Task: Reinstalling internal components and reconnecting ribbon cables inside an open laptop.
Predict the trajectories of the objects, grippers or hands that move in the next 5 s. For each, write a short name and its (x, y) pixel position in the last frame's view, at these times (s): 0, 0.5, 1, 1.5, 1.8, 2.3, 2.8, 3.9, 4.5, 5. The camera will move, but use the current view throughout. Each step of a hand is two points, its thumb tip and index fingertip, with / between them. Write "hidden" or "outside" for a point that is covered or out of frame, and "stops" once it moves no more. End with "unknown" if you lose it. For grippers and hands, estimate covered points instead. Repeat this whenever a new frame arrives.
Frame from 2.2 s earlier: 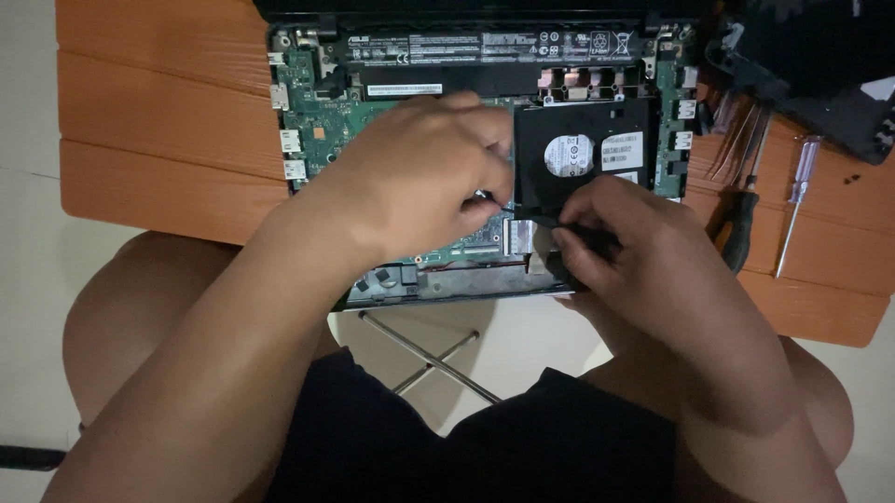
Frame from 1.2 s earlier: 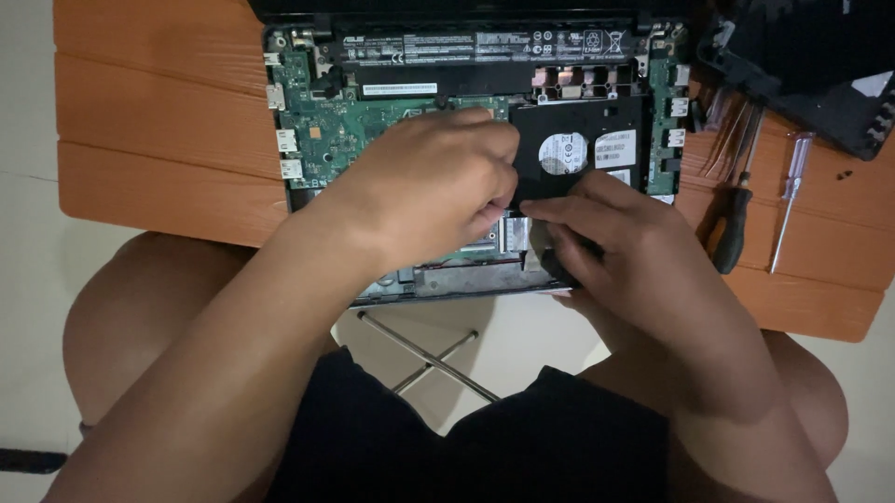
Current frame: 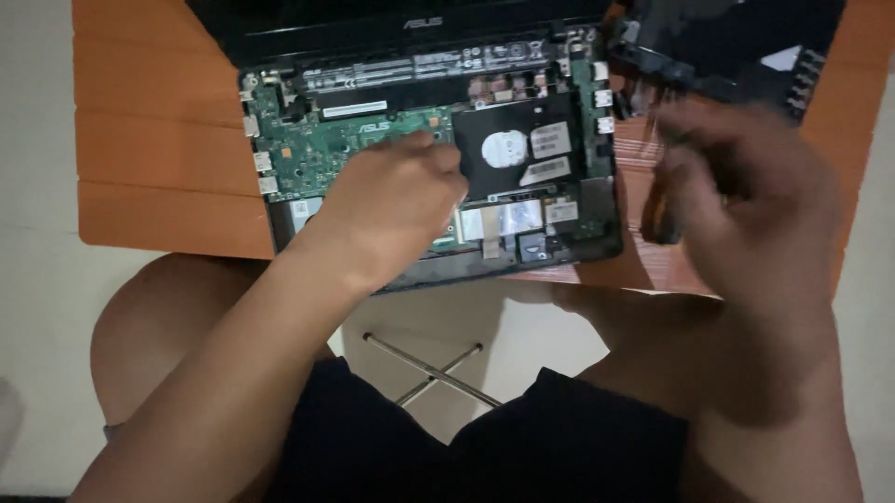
black precision screwdriver with yellow cap: (562, 221) (571, 198) (579, 176) stops
metal tweezers: (658, 129) (658, 129) (658, 129) (658, 129) (683, 113) (693, 151) (541, 117) (501, 223) (499, 221) (490, 221)
left hand: (434, 197)/(437, 202) (453, 208)/(442, 205) (520, 238)/(536, 177) (500, 180)/(505, 136) (479, 142)/(473, 121) (440, 82)/(434, 43) (508, 152)/(491, 158) (448, 207)/(412, 174) stops
right hand: (673, 162)/(668, 118) (630, 187)/(634, 164) (698, 144)/(711, 131) (685, 146)/(695, 140) (671, 157)/(679, 165) (723, 209)/(732, 218) (691, 163)/(789, 76) (508, 237)/(508, 227) (504, 266)/(501, 216) (527, 288)/(483, 217)

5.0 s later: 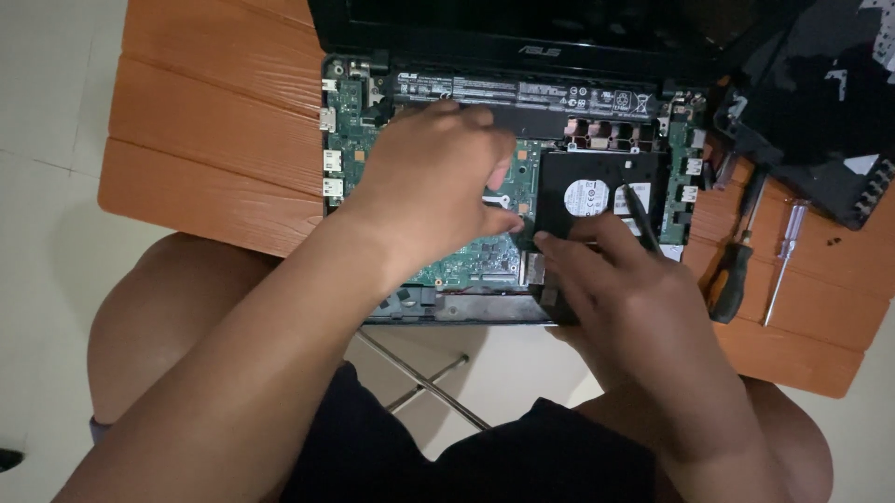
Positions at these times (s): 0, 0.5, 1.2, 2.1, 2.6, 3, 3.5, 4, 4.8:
metal tweezers: (551, 246) (541, 244) (542, 243) (539, 242) (539, 243) (544, 244) (549, 240) (547, 242) (626, 202)
left hand: (505, 221)/(481, 185) (504, 219)/(482, 184) (500, 217)/(482, 185) (501, 220)/(483, 186) (504, 218)/(488, 191) (511, 233)/(520, 226) (505, 225)/(512, 227) (501, 247)/(515, 231) (519, 201)/(518, 197)
right hand: (571, 320)/(545, 242) (553, 282)/(555, 248) (555, 265)/(557, 243) (555, 294)/(547, 251) (560, 313)/(544, 254) (557, 305)/(549, 255) (550, 299)/(561, 245) (553, 262)/(561, 245) (717, 201)/(732, 194)

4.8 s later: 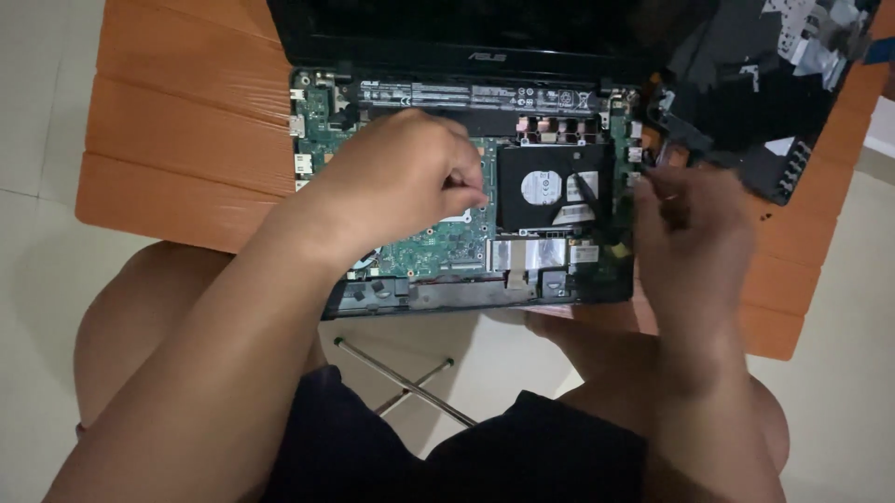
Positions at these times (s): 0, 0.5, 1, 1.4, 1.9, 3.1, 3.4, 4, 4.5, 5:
metal tweezers: (563, 199) (606, 174) stops
left hand: (469, 200)/(468, 197) (510, 216)/(503, 209) (533, 276)/(507, 262) (543, 276)/(520, 268) (560, 253)/(532, 256) (478, 158)/(454, 129) (472, 166)/(459, 150) (480, 178)/(464, 153) (479, 182)/(470, 153) (475, 183)/(469, 160)
right hand: (643, 190)/(654, 183) (577, 213)/(586, 179) (545, 258)/(533, 236) (554, 260)/(558, 243) (566, 242)/(569, 229) (419, 293)/(408, 279) (416, 320)/(395, 282) (413, 293)/(404, 275) (413, 297)/(404, 280) (421, 303)/(397, 279)

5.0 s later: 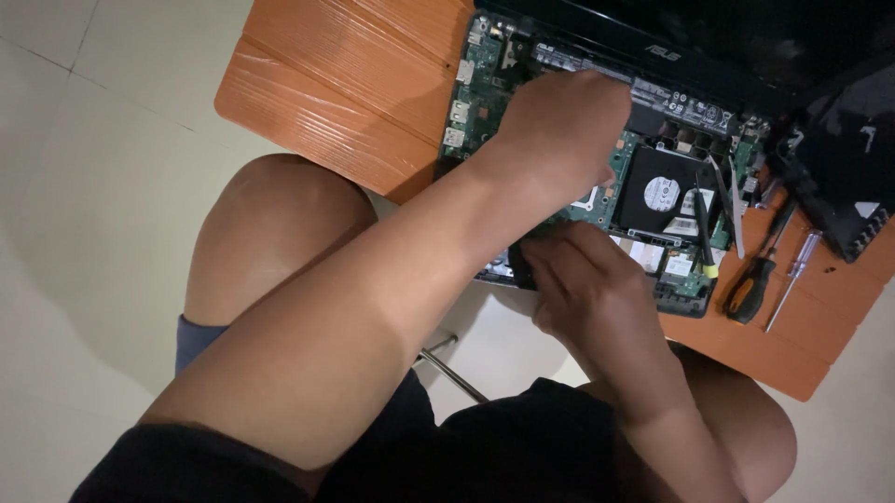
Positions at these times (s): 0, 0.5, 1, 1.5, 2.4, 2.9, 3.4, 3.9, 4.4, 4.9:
black precision screwdriver with yellow cap: (702, 228) (702, 228) (702, 228) (712, 216) (762, 238) (650, 237) (622, 242) (615, 243) (612, 245) (606, 255)
left hand: (591, 172)/(596, 148) (592, 169)/(597, 142) (592, 169)/(596, 145) (598, 169)/(591, 140) (699, 235)/(704, 221) (708, 261)/(718, 221) (636, 269)/(642, 245) (626, 268)/(637, 244) (620, 267)/(632, 242) (607, 278)/(627, 260)
right hand: (540, 276)/(526, 247) (542, 286)/(526, 247) (546, 282)/(527, 244) (723, 239)/(731, 227) (729, 242)/(771, 229) (636, 248)/(640, 236) (592, 251)/(592, 226) (583, 253)/(590, 229) (581, 251)/(583, 227) (571, 256)/(581, 248)

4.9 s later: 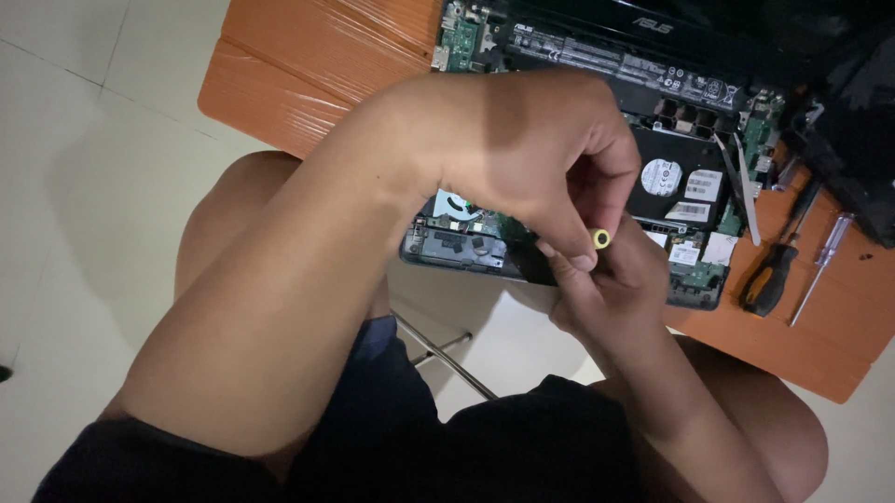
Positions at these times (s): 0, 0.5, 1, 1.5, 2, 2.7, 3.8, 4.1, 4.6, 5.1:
black precision screwdriver with yellow cap: (580, 242) (579, 244) (583, 247) (583, 251) (581, 249) (582, 251) (597, 249) (677, 174) (649, 103) (643, 93)
left hand: (573, 266)/(593, 246) (568, 268)/(587, 247) (575, 272)/(596, 253) (575, 273)/(591, 255) (574, 270)/(593, 254) (572, 277)/(590, 258) (577, 265)/(585, 247) (657, 126)/(657, 104) outside/(619, 33) outside/(621, 6)
right hand: (551, 245)/(561, 237) (547, 246)/(549, 233) (544, 245)/(560, 230) (541, 246)/(558, 240) (560, 256)/(552, 232) (545, 248)/(555, 230) (512, 279)/(544, 224) outside outside (869, 276)/(866, 274)

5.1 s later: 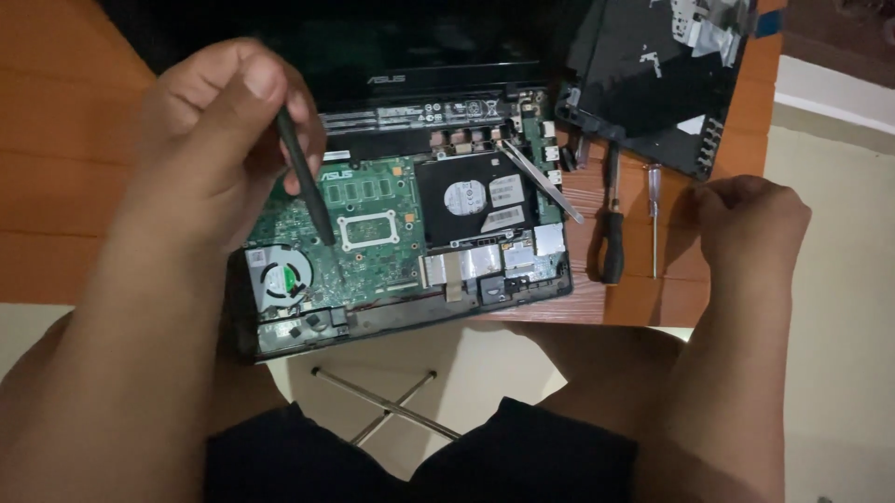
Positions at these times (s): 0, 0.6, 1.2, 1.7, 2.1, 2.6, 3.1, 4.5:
black precision screwdriver with yellow cap: (305, 179) (306, 189) (228, 141) (236, 130) (238, 117) (244, 121) (237, 121) (378, 217)
left hand: (268, 73)/(287, 110) (248, 104)/(304, 128) (128, 56)/(202, 83) (135, 58)/(205, 87) (151, 63)/(191, 81) (161, 71)/(200, 93) (155, 72)/(192, 84) (393, 194)/(394, 182)
right hand: (707, 201)/(706, 199) (695, 177)/(703, 182) (460, 257)/(454, 249) (416, 307)/(403, 277) (359, 269)/(357, 257) (362, 272)/(350, 263) (362, 277)/(345, 261) (488, 212)/(472, 190)

